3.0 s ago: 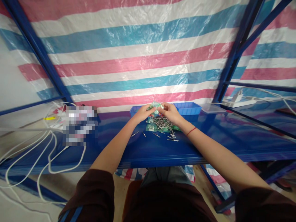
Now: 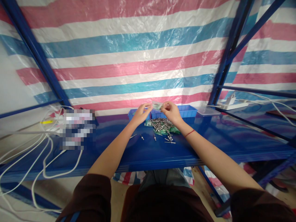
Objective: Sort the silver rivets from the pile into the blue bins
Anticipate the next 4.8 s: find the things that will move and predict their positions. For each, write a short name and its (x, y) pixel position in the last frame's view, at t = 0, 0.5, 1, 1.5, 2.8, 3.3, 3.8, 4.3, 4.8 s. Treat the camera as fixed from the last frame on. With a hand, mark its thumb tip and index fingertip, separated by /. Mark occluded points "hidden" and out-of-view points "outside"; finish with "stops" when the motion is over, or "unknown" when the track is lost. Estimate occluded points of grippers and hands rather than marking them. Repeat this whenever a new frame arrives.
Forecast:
small green plastic packet: (157, 107) (142, 104) hidden hidden hidden hidden hidden hidden hidden
small green plastic packet: (148, 123) (148, 123) (147, 123) (147, 124) (158, 108) (150, 103) (155, 113) (141, 111) hidden
left hand: (152, 107)/(152, 106) (142, 104)/(141, 102) (144, 114)/(141, 113) (151, 114)/(150, 114) (150, 103)/(154, 113) (151, 105)/(150, 107) (148, 115)/(157, 111) (138, 117)/(140, 114) (140, 118)/(141, 114)
right hand: (161, 109)/(162, 108) (159, 110)/(157, 106) (150, 125)/(150, 124) (150, 125)/(150, 125) (159, 109)/(158, 107) (160, 104)/(157, 105) (159, 110)/(159, 106) (147, 106)/(146, 105) (158, 118)/(158, 121)

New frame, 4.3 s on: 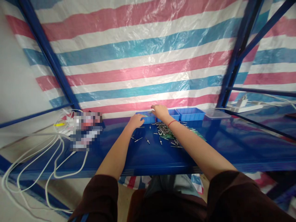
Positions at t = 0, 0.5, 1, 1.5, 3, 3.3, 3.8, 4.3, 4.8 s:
small green plastic packet: hidden (168, 135) (166, 134) (161, 129) (159, 113) (155, 109) (156, 112) (145, 116) hidden
right hand: (153, 109)/(152, 107) (164, 121)/(164, 124) (169, 135)/(166, 135) (164, 128)/(165, 131) (163, 116)/(158, 115) (163, 113)/(161, 112) (160, 108)/(160, 108) (157, 111)/(156, 111) (180, 127)/(184, 128)

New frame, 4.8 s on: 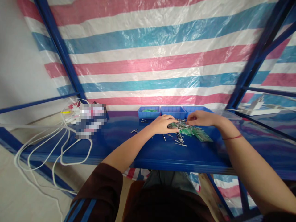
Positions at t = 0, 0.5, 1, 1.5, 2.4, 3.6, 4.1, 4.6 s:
small green plastic packet: (203, 136) (198, 132) (207, 126) (172, 115) (169, 112) (152, 110) hidden hidden
left hand: (178, 131)/(179, 123) (183, 136)/(184, 128) (178, 128)/(179, 121) (169, 111)/(169, 110) (170, 107)/(171, 108) (156, 109)/(157, 110) (164, 112)/(166, 114) (164, 121)/(165, 117)
right hand: (187, 125)/(190, 126) (196, 134)/(196, 131) (202, 119)/(197, 120) (171, 111)/(170, 109) (172, 114)/(169, 114) (192, 112)/(195, 116) (208, 124)/(206, 125) (167, 118)/(168, 121)

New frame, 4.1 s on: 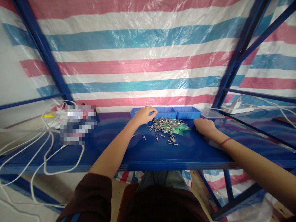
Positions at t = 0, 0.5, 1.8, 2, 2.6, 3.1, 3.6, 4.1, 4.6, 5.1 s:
small green plastic packet: hidden hidden (171, 119) (167, 116) (163, 116) (164, 114) (160, 109) (168, 113) (155, 108) (145, 112)
small green plastic packet: hidden hidden hidden hidden (161, 122) (155, 125) stops
left hand: (156, 113)/(158, 115) (156, 122)/(157, 118) (170, 124)/(169, 118) (166, 116)/(165, 116) (162, 115)/(160, 116) (160, 111)/(161, 114) (159, 109)/(159, 106) (165, 116)/(167, 116) (153, 108)/(154, 107) (145, 111)/(143, 107)
right hand: (197, 123)/(195, 124) (159, 119)/(160, 121) (174, 114)/(168, 114) (168, 111)/(164, 111) (165, 117)/(169, 115) (165, 115)/(168, 114) (169, 109)/(166, 108) (169, 115)/(170, 107) (162, 121)/(161, 109) (156, 130)/(153, 124)

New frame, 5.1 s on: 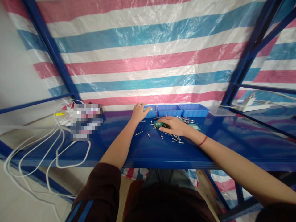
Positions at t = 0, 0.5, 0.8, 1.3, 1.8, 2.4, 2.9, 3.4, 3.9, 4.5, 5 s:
small green plastic packet: (160, 125) (166, 114) (165, 107) (171, 111) (162, 104) (149, 110) hidden hidden hidden hidden hidden
small green plastic packet: hidden hidden (172, 127) (172, 127) (172, 127) (172, 127) (172, 126) (167, 116) (169, 112) (163, 108) (173, 110)
left hand: (149, 109)/(147, 105) (166, 111)/(167, 112) (167, 110)/(165, 110) (170, 115)/(174, 110) (163, 106)/(164, 106) (150, 112)/(145, 109) (163, 117)/(163, 115) (170, 119)/(169, 116) (173, 116)/(173, 111) (166, 108)/(167, 107) (169, 114)/(174, 108)
right hand: (161, 128)/(157, 122) (167, 114)/(165, 115) (170, 109)/(171, 111) (175, 105)/(174, 112) (167, 116)/(164, 111) (172, 116)/(169, 116) (173, 124)/(166, 125) (172, 115)/(170, 115) (172, 108)/(170, 114) (171, 110)/(170, 110) (173, 108)/(177, 105)

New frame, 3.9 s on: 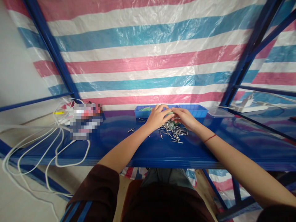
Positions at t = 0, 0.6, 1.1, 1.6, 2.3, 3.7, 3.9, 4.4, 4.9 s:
small green plastic packet: (169, 112) (164, 108) (173, 110) (148, 109) hidden hidden hidden hidden hidden
small green plastic packet: hidden hidden hidden (188, 126) hidden (172, 111) (164, 112) hidden hidden
left hand: (173, 116)/(173, 111) (167, 108)/(167, 107) (169, 114)/(174, 108) (148, 108)/(146, 104) (150, 109)/(148, 106) (170, 113)/(171, 111) (169, 109)/(169, 112) (150, 111)/(148, 107) (155, 112)/(153, 107)
right hand: (172, 108)/(170, 114) (171, 110)/(170, 110) (173, 108)/(177, 105) (179, 107)/(181, 103) unknown

